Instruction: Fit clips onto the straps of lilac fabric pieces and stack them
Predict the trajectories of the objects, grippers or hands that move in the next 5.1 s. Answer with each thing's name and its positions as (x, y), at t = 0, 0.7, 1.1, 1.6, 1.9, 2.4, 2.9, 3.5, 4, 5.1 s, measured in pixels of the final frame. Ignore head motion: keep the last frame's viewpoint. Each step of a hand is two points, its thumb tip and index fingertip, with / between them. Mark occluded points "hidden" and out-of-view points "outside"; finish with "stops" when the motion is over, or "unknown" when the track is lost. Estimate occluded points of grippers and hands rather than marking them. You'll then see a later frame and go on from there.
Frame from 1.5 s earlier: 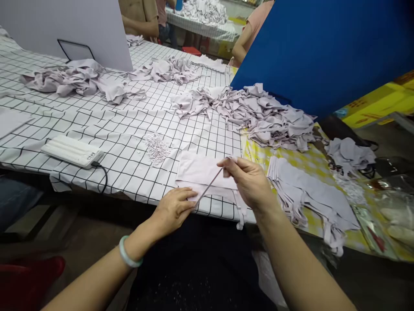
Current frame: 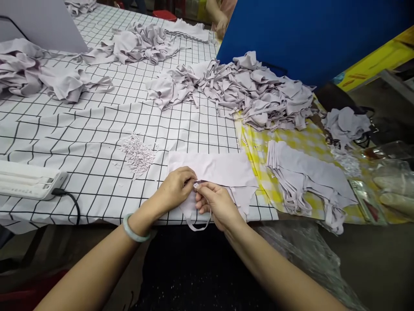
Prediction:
lilac fabric piece with straps: (211, 175) (210, 174) (213, 179) (205, 177) (218, 164) (385, 205) (310, 169) (310, 173) stops
lilac fabric piece with straps: hidden hidden hidden hidden hidden hidden hidden hidden (188, 134) (223, 180)
left hand: (192, 179)/(198, 184) (191, 179)/(198, 184) (198, 186)/(203, 168) (171, 158)/(172, 156) unknown
right hand: (194, 185)/(196, 189) (199, 180)/(200, 183) (208, 235)/(202, 233) (238, 159)/(244, 161) (275, 164)/(277, 166) outside (352, 167)/(355, 159) (237, 113)/(231, 113) (214, 158)/(206, 158) (235, 177)/(237, 179)

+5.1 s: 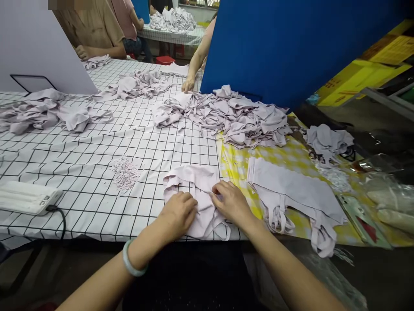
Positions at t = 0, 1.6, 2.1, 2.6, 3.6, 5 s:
lilac fabric piece with straps: (199, 197) (285, 214) outside (201, 247) (196, 214) (195, 214)
left hand: (195, 205)/(198, 204) (203, 223)/(206, 200) outside (128, 239)/(132, 234) (155, 208)/(156, 216) (191, 203)/(199, 197)

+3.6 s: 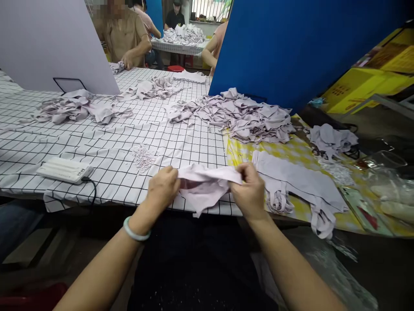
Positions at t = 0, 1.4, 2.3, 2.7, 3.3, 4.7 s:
left hand: (171, 180)/(172, 186) (201, 179)/(208, 175) (174, 183)/(173, 175) (167, 181)/(170, 174) (165, 183)/(169, 175) (232, 213)/(237, 216)
right hand: (237, 182)/(241, 181) (229, 166)/(231, 167) (237, 185)/(238, 177) (241, 185)/(235, 184) (243, 187)/(236, 185) (244, 170)/(237, 172)

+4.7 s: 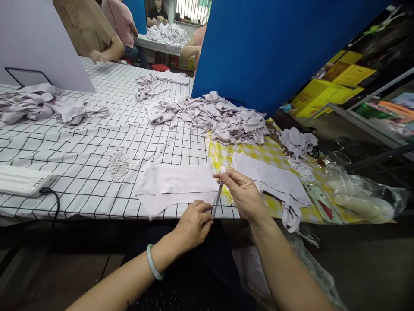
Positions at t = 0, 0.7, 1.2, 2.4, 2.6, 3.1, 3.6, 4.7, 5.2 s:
lilac fabric piece with straps: (178, 186) (177, 183) (177, 182) (176, 179) (176, 180) (179, 183) (176, 190) (156, 189) (161, 187)
left hand: (211, 218)/(216, 220) (186, 198)/(184, 199) (191, 193)/(196, 193) (192, 186)/(193, 189) (192, 186)/(194, 189) (197, 189)/(201, 175) (146, 196)/(158, 195) (146, 211)/(152, 205) (149, 214)/(153, 214)
right hand: (220, 175)/(214, 177) (190, 202)/(186, 206) (203, 195)/(203, 203) (196, 184)/(196, 189) (195, 185)/(196, 191) (208, 222)/(212, 215) (159, 238)/(159, 232) (153, 174)/(148, 177) (147, 210)/(148, 204)

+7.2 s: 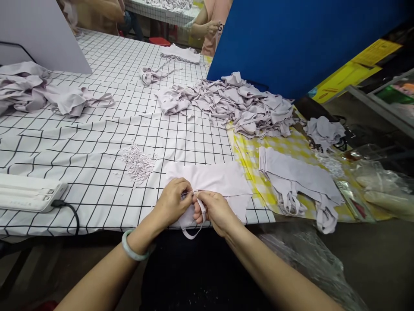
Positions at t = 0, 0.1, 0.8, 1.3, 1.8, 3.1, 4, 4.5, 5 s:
left hand: (191, 192)/(191, 197) (190, 192)/(191, 197) (190, 192)/(191, 197) (190, 192)/(191, 196) (190, 192)/(191, 197) (190, 192)/(191, 197) (186, 200)/(195, 191) (176, 171)/(169, 163) (167, 174)/(169, 171)
right hand: (195, 195)/(194, 201) (197, 194)/(194, 199) (197, 194)/(194, 200) (199, 194)/(196, 199) (199, 194)/(195, 199) (198, 194)/(196, 199) (203, 224)/(198, 235) (238, 167)/(242, 170) (240, 168)/(244, 163)

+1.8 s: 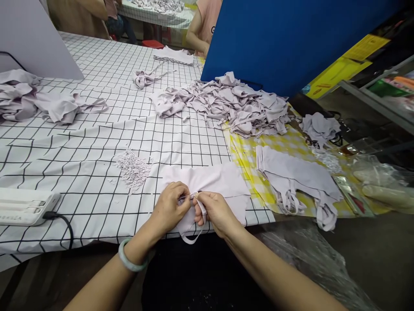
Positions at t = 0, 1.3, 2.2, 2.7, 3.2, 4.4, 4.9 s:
lilac fabric piece with straps: (205, 186) (205, 186) (206, 188) (203, 189) (209, 190) (293, 167) (286, 171)
left hand: (188, 196)/(188, 201) (188, 196)/(189, 201) (183, 205)/(192, 195) (173, 175)/(166, 167) (163, 179)/(165, 175) (275, 148)/(270, 146) (283, 162)/(279, 150)
right hand: (197, 198)/(193, 203) (196, 198)/(193, 204) (201, 230)/(197, 242) (236, 168)/(240, 171) (237, 169)/(241, 164) (347, 162)/(336, 163) (312, 169)/(309, 160)

